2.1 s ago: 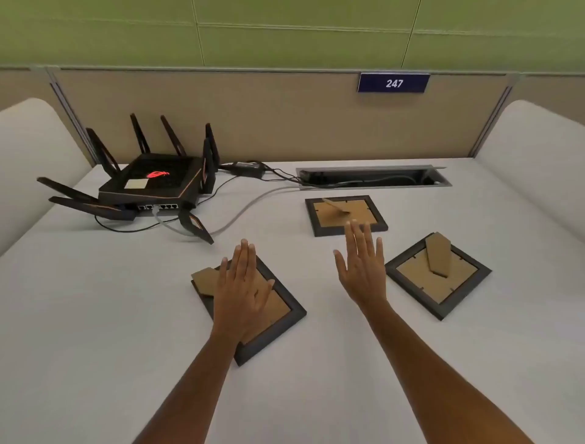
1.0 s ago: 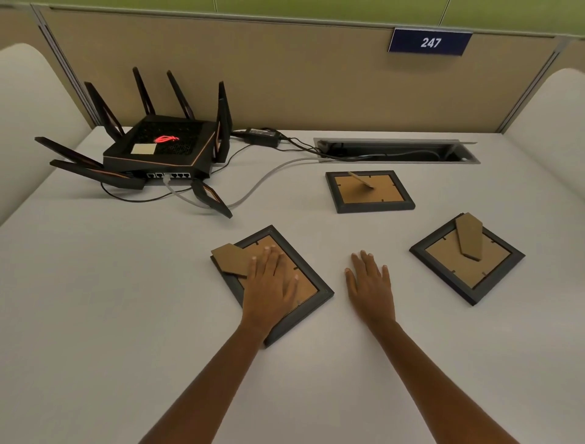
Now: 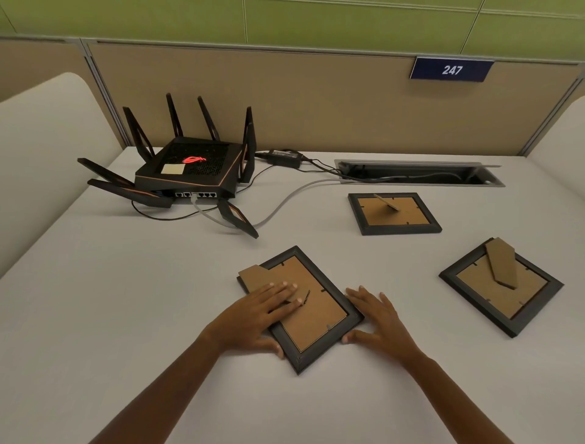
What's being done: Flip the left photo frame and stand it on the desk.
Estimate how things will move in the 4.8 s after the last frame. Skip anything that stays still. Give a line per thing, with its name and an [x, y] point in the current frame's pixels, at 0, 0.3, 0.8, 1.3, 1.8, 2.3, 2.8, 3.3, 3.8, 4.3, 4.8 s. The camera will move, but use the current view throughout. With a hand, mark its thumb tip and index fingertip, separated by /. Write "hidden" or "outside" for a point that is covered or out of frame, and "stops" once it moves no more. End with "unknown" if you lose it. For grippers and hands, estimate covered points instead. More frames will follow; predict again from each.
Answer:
dark wooden photo frame with Happy Birthday picture: [300, 306] [300, 301] [297, 271] [303, 258] [315, 265] [322, 283] [327, 277] [317, 262] [305, 257] stops
left hand: [288, 352]/[298, 300] [290, 334]/[296, 301] [289, 297]/[289, 284] [260, 240]/[266, 232] [262, 229]/[271, 226] [265, 236]/[278, 241] [271, 230]/[286, 237] [270, 230]/[283, 230] [263, 227]/[274, 227] [275, 232]/[257, 217] [407, 268]/[400, 232]
right hand: [338, 334]/[343, 287] [340, 328]/[343, 289] [336, 273]/[342, 247] [343, 240]/[346, 221] [349, 270]/[344, 268] [347, 281]/[340, 276] [352, 279]/[345, 272] [340, 269]/[338, 254] [326, 262]/[324, 249] [337, 264]/[338, 247] [411, 250]/[411, 223]

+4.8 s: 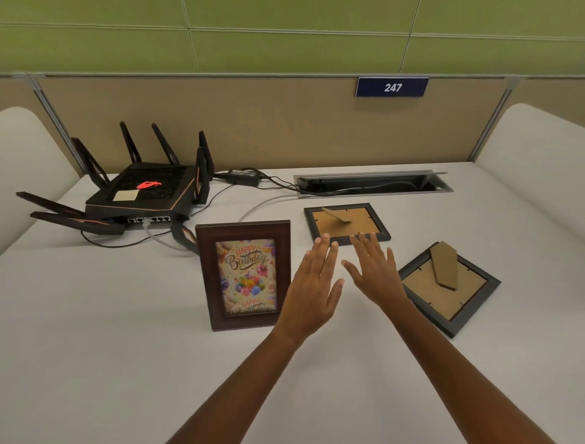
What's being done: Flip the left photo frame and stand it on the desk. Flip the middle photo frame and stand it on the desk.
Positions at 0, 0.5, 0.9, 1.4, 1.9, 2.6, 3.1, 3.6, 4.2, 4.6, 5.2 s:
dark wooden photo frame with colorful flower picture: [346, 223] [346, 223] [346, 223] [346, 223] [351, 225] [347, 224] [362, 188] [385, 207] [391, 215] [384, 229] [371, 239]
left hand: [342, 279]/[334, 245] [343, 249]/[321, 235] [333, 239]/[312, 235] [320, 233]/[309, 237] [319, 243]/[326, 248] [332, 228]/[326, 233] [359, 195]/[344, 190] [379, 250]/[377, 221] [382, 239]/[364, 215] [364, 245]/[345, 237] [346, 248]/[331, 238]
right hand: [345, 262]/[353, 234] [368, 251]/[372, 230] [361, 247]/[362, 232] [367, 248]/[364, 234] [339, 228]/[339, 214] [358, 207]/[355, 201] [382, 194]/[368, 196] [419, 175]/[392, 196] [423, 228]/[412, 224] [424, 250]/[409, 240] [395, 255]/[386, 246]

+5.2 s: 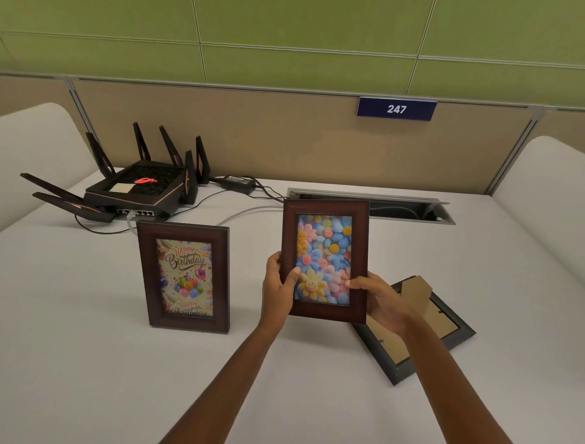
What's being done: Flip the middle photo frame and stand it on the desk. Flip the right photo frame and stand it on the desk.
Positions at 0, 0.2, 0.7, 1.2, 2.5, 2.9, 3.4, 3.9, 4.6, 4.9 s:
dark wooden photo frame with colorful flower picture: [324, 260] [313, 263] [309, 270] [307, 273] stops
dark wooden photo frame with donut picture: [409, 326] [409, 326] [409, 326] [409, 326] [409, 326] [407, 329] [410, 330] [420, 340] [466, 314] [480, 303]
left hand: [295, 266]/[285, 253] [283, 268]/[273, 255] [279, 276]/[268, 260] [279, 282]/[265, 267] [385, 310]/[373, 283] [378, 311]/[370, 296] [380, 309]/[374, 299] [388, 313]/[380, 311] [416, 298]/[422, 300] [436, 292]/[448, 299]
right hand: [343, 280]/[335, 269] [328, 290]/[320, 272] [329, 290]/[317, 278] [323, 290]/[316, 281] [419, 329]/[431, 312] [441, 338]/[453, 319] [436, 344]/[461, 326] [456, 354]/[468, 329] [511, 335]/[503, 315] [496, 320]/[496, 315]

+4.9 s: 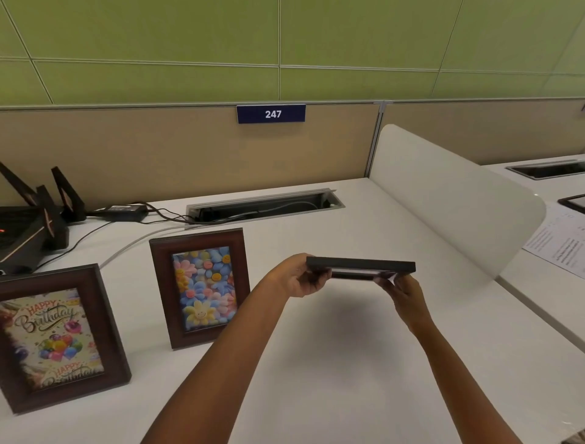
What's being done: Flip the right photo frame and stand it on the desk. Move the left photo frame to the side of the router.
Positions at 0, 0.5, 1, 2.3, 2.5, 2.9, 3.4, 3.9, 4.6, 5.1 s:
dark wooden photo frame with Happy Birthday picture: [48, 340] [48, 340] [48, 340] [48, 340] [48, 340] [48, 340] [48, 340] [48, 340] [69, 333] outside
dark wooden photo frame with donut picture: [359, 268] [351, 259] [343, 263] [341, 270] [341, 269] [346, 271] stops
left hand: [325, 269]/[334, 272] [298, 253]/[310, 275] [300, 249]/[318, 261] [303, 255]/[324, 265] [300, 259]/[322, 267] [301, 276]/[292, 272] [271, 326]/[266, 302] [98, 375]/[89, 337] [23, 355]/[45, 339] outside
right hand: [375, 278]/[375, 274] [374, 269]/[370, 259] [365, 267]/[358, 263] [361, 270]/[356, 265] [361, 271]/[359, 265] [378, 261]/[386, 248] [295, 283]/[301, 267] [128, 351]/[136, 324] [88, 350]/[91, 334] [28, 344]/[21, 321]

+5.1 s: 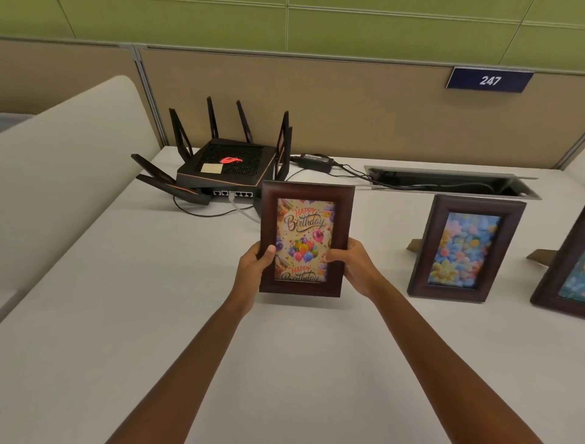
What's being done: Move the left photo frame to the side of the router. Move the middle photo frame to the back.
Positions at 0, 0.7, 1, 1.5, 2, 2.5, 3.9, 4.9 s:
dark wooden photo frame with Happy Birthday picture: [304, 241] [213, 209] [202, 202] stops
dark wooden photo frame with colorful flower picture: [463, 250] [463, 250] [463, 250] [463, 250] [463, 250] [463, 250] [462, 250] [449, 219]
left hand: [271, 245]/[277, 238] [184, 215]/[191, 211] [175, 210]/[180, 206] [175, 213]/[180, 210] [181, 220]/[155, 211] [275, 247]/[262, 227] [433, 255]/[430, 250] [425, 209]/[419, 207]
right hand: [319, 257]/[317, 239] [230, 223]/[228, 207] [219, 214]/[218, 201] [219, 214]/[218, 202] [230, 225]/[241, 203] [300, 264]/[297, 246] [489, 264]/[480, 268] [454, 230]/[453, 222]

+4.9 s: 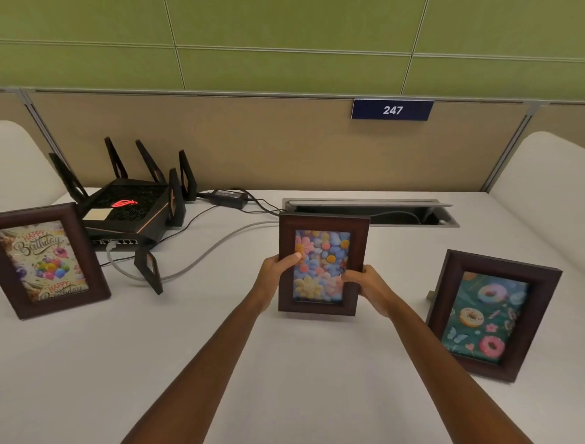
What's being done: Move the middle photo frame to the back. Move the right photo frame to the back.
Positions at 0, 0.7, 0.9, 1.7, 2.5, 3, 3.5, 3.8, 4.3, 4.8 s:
dark wooden photo frame with colorful flower picture: [321, 265] [317, 223] [317, 225] stops
dark wooden photo frame with donut picture: [484, 317] [484, 317] [484, 317] [484, 317] [484, 317] [484, 317] [469, 313] [467, 311] [488, 283] [511, 246]
left hand: [298, 256]/[301, 251] [282, 229]/[288, 219] [282, 231]/[286, 223] [294, 282]/[282, 270] [383, 347]/[354, 308] [437, 337]/[415, 306] [437, 316]/[430, 307] [436, 309]/[435, 303] [460, 275]/[455, 271] [483, 238]/[478, 238]
right hand: [336, 276]/[332, 267] [330, 230]/[329, 225] [331, 232]/[330, 228] [339, 269]/[354, 258] [390, 353]/[392, 327] [544, 352]/[576, 332] [509, 328]/[501, 324] [494, 323]/[483, 316] [516, 297]/[508, 288] [534, 258]/[528, 251]

